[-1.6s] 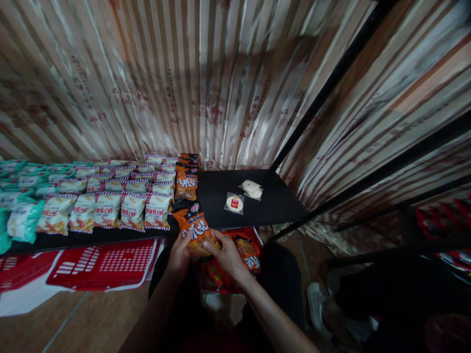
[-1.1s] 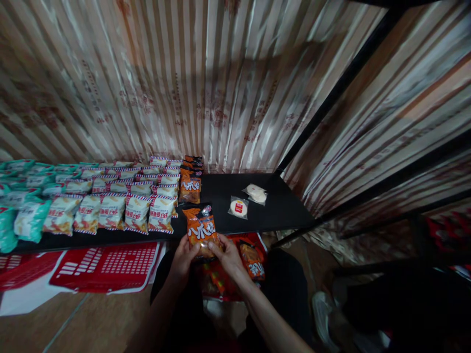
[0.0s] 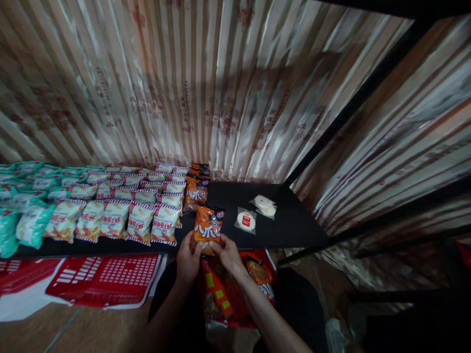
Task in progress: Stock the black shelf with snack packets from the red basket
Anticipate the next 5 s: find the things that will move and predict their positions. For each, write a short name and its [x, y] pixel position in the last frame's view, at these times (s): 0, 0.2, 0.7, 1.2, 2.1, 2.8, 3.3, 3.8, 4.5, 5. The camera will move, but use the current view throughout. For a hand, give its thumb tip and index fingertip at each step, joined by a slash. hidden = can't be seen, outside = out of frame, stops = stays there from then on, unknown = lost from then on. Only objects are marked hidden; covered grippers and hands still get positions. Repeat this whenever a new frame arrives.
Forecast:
small orange and black snack bag: [208, 230] [205, 225] [203, 214] [198, 205] [196, 205] stops
small orange and black snack bag: [261, 281] [261, 281] [261, 281] [261, 281] [261, 281] [261, 281] [261, 281] [261, 281] [257, 278] [252, 288]
left hand: [201, 243]/[195, 231] [199, 238]/[193, 228] [199, 238]/[192, 223] [198, 230]/[190, 214] [196, 232]/[193, 216] [197, 231]/[196, 215] [196, 231]/[196, 215] [201, 244]/[202, 229] [256, 302]/[253, 287] unknown
right hand: [208, 242]/[209, 237] [205, 238]/[207, 232] [204, 226]/[205, 219] [200, 215]/[201, 209] [199, 217]/[203, 208] [201, 217]/[202, 210] [201, 216]/[203, 210] [214, 233]/[212, 224] [263, 280]/[262, 271] [255, 274]/[260, 266]

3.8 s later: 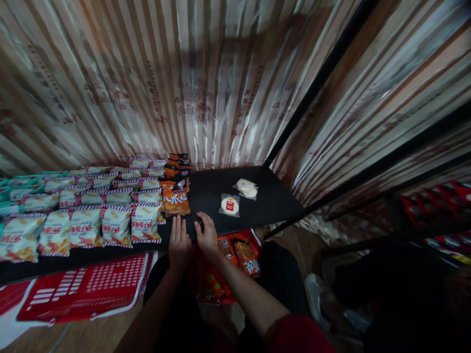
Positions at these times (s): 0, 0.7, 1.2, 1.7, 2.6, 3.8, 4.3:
small orange and black snack bag: [247, 258] [246, 257] [242, 267] [231, 270] [217, 280] [205, 289] [206, 283]
left hand: [187, 235]/[186, 221] [245, 278]/[242, 265] unknown
right hand: [198, 223]/[197, 214] [250, 257]/[249, 249] [243, 253]/[247, 244] [231, 252]/[232, 248] [216, 263]/[221, 253] [214, 256]/[214, 261] [223, 254]/[222, 264]

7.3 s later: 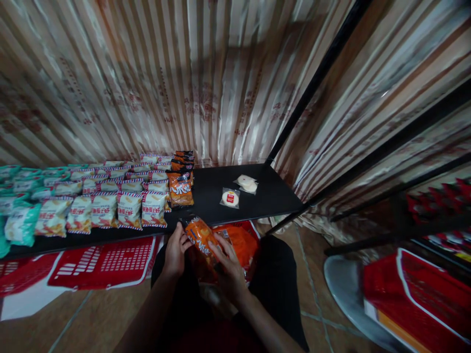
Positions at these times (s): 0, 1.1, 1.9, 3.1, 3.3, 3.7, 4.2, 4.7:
small orange and black snack bag: [204, 243] [203, 236] [187, 214] [183, 197] stops
left hand: [182, 223]/[188, 224] [187, 229]/[185, 221] [189, 227]/[187, 222] [180, 226]/[179, 212] [181, 226]/[180, 212] [183, 221]/[179, 207] stops

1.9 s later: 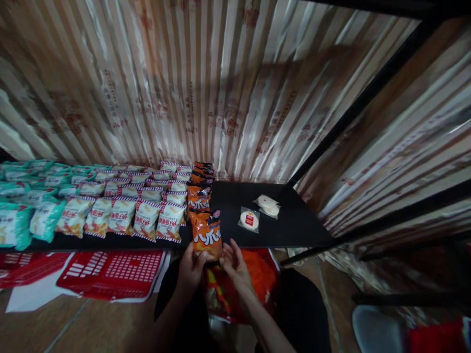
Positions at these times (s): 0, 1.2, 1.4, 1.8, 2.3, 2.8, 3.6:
small orange and black snack bag: [206, 235] [201, 213] [200, 213] [200, 215] [200, 214] [199, 212] [198, 209]
left hand: [208, 251]/[204, 243] [195, 245]/[195, 230] [195, 246]/[196, 230] [198, 239]/[196, 224] [198, 235]/[195, 221] [197, 236]/[196, 222] [199, 227]/[200, 214]
right hand: [222, 258]/[227, 241] [202, 225]/[203, 218] [204, 226]/[209, 215] [204, 226]/[211, 212] [204, 225]/[208, 213] [203, 224]/[207, 213] [209, 214]/[207, 206]

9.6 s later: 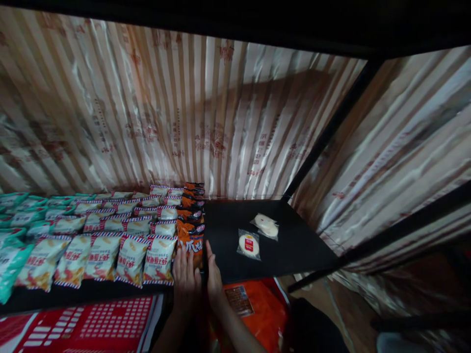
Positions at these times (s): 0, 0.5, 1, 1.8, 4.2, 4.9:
large flat orange snack-stick packet: [238, 304] [238, 304] [238, 304] [238, 304] [249, 325] [254, 345]
left hand: [194, 269]/[191, 253] [196, 295]/[193, 275] [176, 301]/[167, 282] [173, 300]/[162, 282] [237, 342]/[240, 336] unknown
right hand: [213, 256]/[207, 242] [209, 266]/[204, 251] [212, 274]/[206, 257] [210, 276]/[203, 260] unknown

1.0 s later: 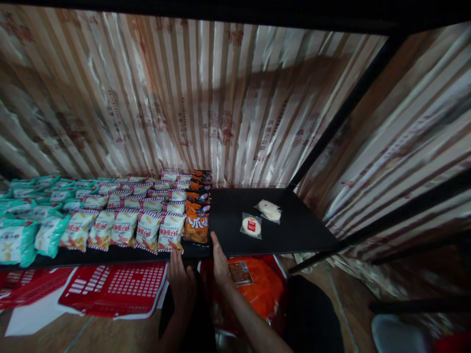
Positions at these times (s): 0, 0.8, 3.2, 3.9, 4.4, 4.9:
large flat orange snack-stick packet: [240, 276] [240, 276] [249, 291] [252, 303] [256, 317] [250, 321]
left hand: [187, 266]/[179, 251] [184, 265]/[175, 250] [238, 303]/[241, 300] unknown

